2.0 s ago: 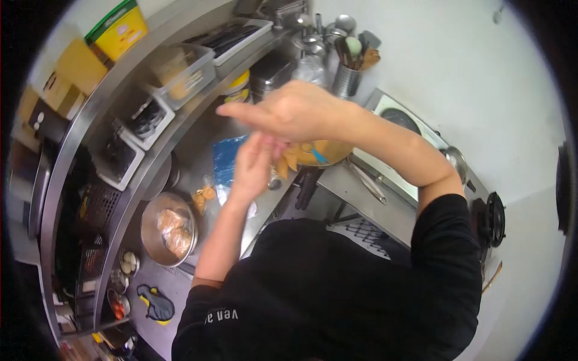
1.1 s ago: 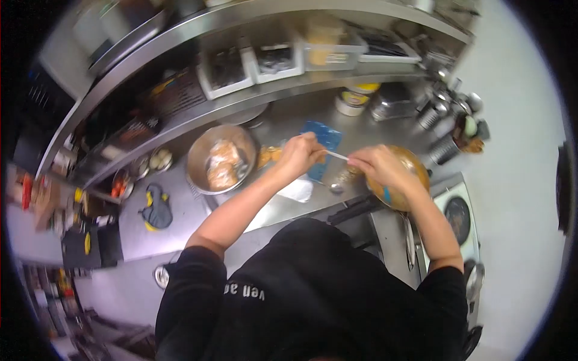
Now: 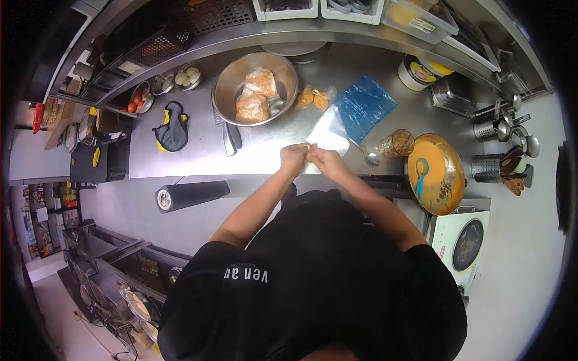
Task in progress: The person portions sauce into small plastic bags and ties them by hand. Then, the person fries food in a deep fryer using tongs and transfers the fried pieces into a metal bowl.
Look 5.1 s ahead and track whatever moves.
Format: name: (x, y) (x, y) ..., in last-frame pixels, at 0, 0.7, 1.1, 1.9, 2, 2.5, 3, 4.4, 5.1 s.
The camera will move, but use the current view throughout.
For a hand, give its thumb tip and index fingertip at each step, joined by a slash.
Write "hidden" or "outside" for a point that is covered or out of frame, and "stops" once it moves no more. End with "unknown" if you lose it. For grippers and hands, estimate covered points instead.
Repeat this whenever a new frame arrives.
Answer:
small plastic bag of orange sauce: (311, 161) (306, 160) (306, 163) (294, 162) hidden hidden hidden hidden hidden
left hand: (307, 148)/(308, 148) (304, 149)/(297, 138) (301, 149)/(292, 145) (292, 159)/(290, 153) (292, 154)/(285, 144) (202, 190)/(191, 188) (126, 269)/(127, 272) (94, 305)/(102, 312) (97, 311)/(101, 312)
right hand: (311, 156)/(311, 155) (309, 155)/(305, 147) (306, 156)/(304, 149) (297, 163)/(294, 159) (295, 157)/(290, 151) (213, 201)/(216, 199) (138, 243)/(140, 240) (99, 310)/(101, 310) (81, 291)/(81, 290)

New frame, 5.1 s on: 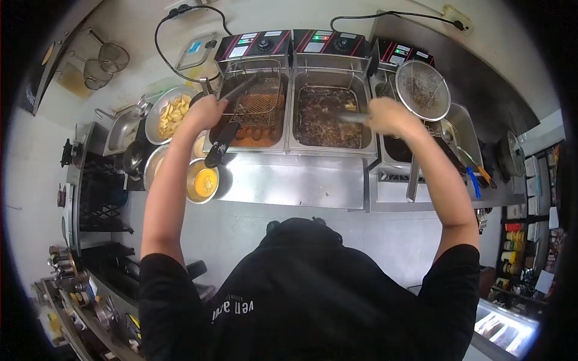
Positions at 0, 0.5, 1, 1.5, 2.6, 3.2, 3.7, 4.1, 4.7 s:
dark metal tongs: (237, 91) (255, 109) (264, 130) (276, 147) (299, 131) (292, 132) (293, 130) (285, 132) (295, 133)
silver slotted tongs: (350, 117) (326, 124) (334, 108) (369, 164) (372, 141) (374, 142) (366, 138) (372, 136) (378, 136)
left hand: (229, 103)/(216, 109) (232, 142)/(226, 132) (246, 151)/(238, 145) (258, 167)/(251, 149) (291, 145)/(291, 145) (282, 141)/(282, 139) (288, 140)/(285, 134) (278, 141)/(277, 137) (294, 146)/(289, 136)
right hand: (368, 120)/(378, 120) (344, 131)/(351, 131) (358, 121)/(363, 126) (378, 147)/(378, 155) (386, 145)/(386, 151) (389, 146)/(396, 157) (375, 139)/(388, 146) (385, 140)/(393, 151) (395, 144)/(398, 153)

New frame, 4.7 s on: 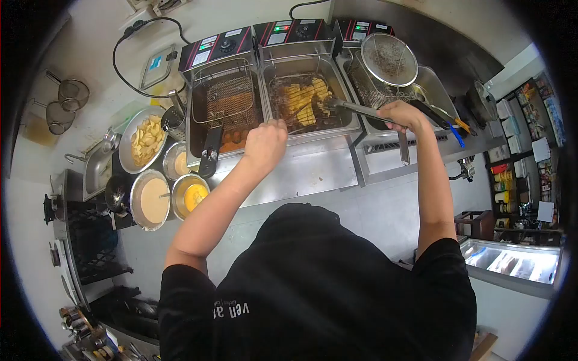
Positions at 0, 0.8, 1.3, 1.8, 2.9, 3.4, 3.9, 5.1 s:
dark metal tongs: (282, 124) (266, 117) (271, 115) (266, 117) (282, 103) (291, 98) (250, 83) (223, 118)
silver slotted tongs: (361, 110) (312, 84) (297, 92) (305, 91) (305, 124) (300, 117) (355, 93) (359, 77)
left hand: (283, 136)/(277, 127) (257, 137)/(247, 138) (259, 135)/(250, 136) (256, 134)/(248, 137) (273, 116)/(263, 121) (290, 112)/(277, 111) (230, 110)/(215, 101) (205, 144)/(194, 131)
right hand: (379, 114)/(384, 121) (341, 87)/(354, 98) (315, 98)/(314, 99) (321, 101)/(321, 100) (320, 146)/(322, 147) (316, 138)/(317, 138) (374, 118)/(370, 120) (380, 102)/(374, 102)

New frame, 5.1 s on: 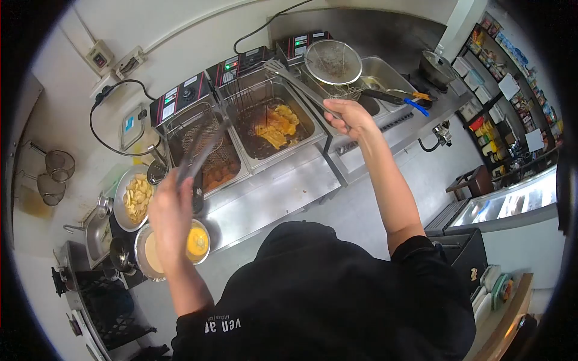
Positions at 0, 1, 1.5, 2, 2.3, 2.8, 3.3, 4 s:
dark metal tongs: (197, 155) (118, 171) (137, 173) (159, 176) (166, 168) (196, 119) (221, 105) (228, 155)
silver slotted tongs: (303, 88) (191, 155) (210, 152) (230, 148) (316, 90) (384, 78) (436, 77) (351, 81)
round mesh strainer: (333, 62) (333, 62) (333, 62) (333, 62) (333, 62) (337, 59) (383, 63) (380, 78)
left hand: (187, 180)/(176, 172) (116, 204)/(111, 199) unknown
right hand: (326, 102)/(322, 104) (208, 178)/(212, 183) unknown

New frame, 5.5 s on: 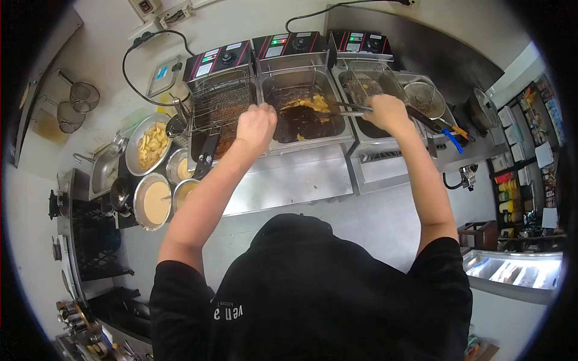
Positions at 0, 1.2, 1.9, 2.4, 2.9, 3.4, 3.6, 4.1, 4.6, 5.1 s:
dark metal tongs: (270, 106) (267, 88) (247, 74) (242, 84) (243, 92) (255, 86) (278, 62) (376, 57) (391, 75) (386, 84)
silver slotted tongs: (348, 108) (323, 95) (359, 91) (390, 76) (398, 62) (431, 70) (429, 73) (441, 70) (438, 72) (436, 72)
long battered fried strip: (304, 104) (292, 98) (302, 89) (327, 82) (334, 73) (379, 64) (380, 69) (402, 65) (395, 66) (396, 69)
curled battered fried piece: (290, 106) (283, 94) (287, 81) (299, 84) (294, 93) (303, 89) (324, 75) (386, 77) (387, 82) (384, 94)
left hand: (265, 119)/(266, 115) (247, 90)/(246, 85) (216, 77)/(215, 71) (201, 89)/(202, 80) (199, 98)/(201, 88) (213, 91)/(214, 82) (236, 62)/(238, 54) (352, 47)/(352, 44) (372, 76)/(373, 71) (371, 89)/(373, 84)
right hand: (365, 114)/(372, 113) (353, 98)/(352, 98) (396, 97)/(392, 93) (424, 85)/(422, 80) (434, 70)/(432, 64) (458, 82)/(458, 78) (456, 83)/(456, 80) (466, 81)/(466, 78) (461, 81)/(461, 77) (460, 81)/(460, 77)

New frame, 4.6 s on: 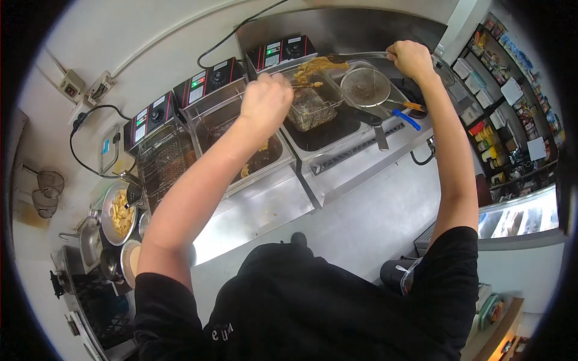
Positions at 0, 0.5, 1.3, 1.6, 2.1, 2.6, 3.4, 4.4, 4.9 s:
dark metal tongs: (298, 87) (297, 98) (279, 99) (281, 98) (280, 94) (291, 96) (157, 147) (152, 162) (168, 146)
silver slotted tongs: (361, 56) (359, 57) (360, 56) (365, 59) (373, 64) (366, 66) (268, 144) (267, 95) (318, 59)
long battered fried strip: (317, 66) (318, 69) (318, 68) (319, 70) (326, 75) (324, 77) (314, 98) stops
curled battered fried piece: (313, 86) (313, 100) (310, 91) (321, 97) (317, 98) (319, 100) (306, 107) stops
battered fried piece: (264, 145) (264, 145) (264, 145) (264, 145) (264, 145) (258, 144) (248, 142) (235, 107) (280, 71)
left hand: (276, 97)/(277, 91) (282, 111)/(283, 103) (259, 106)/(254, 100) (264, 103)/(254, 101) (264, 99)/(258, 98) (274, 104)/(272, 100) (144, 161)/(136, 150) (140, 190)/(131, 181) (143, 178)/(136, 166)
right hand: (390, 56)/(390, 52) (388, 57)/(388, 52) (391, 56)/(391, 51) (397, 59)/(397, 54) (404, 64)/(403, 58) (395, 65)/(396, 61) (284, 136)/(288, 133) (293, 86)/(301, 82) (341, 48)/(349, 45)

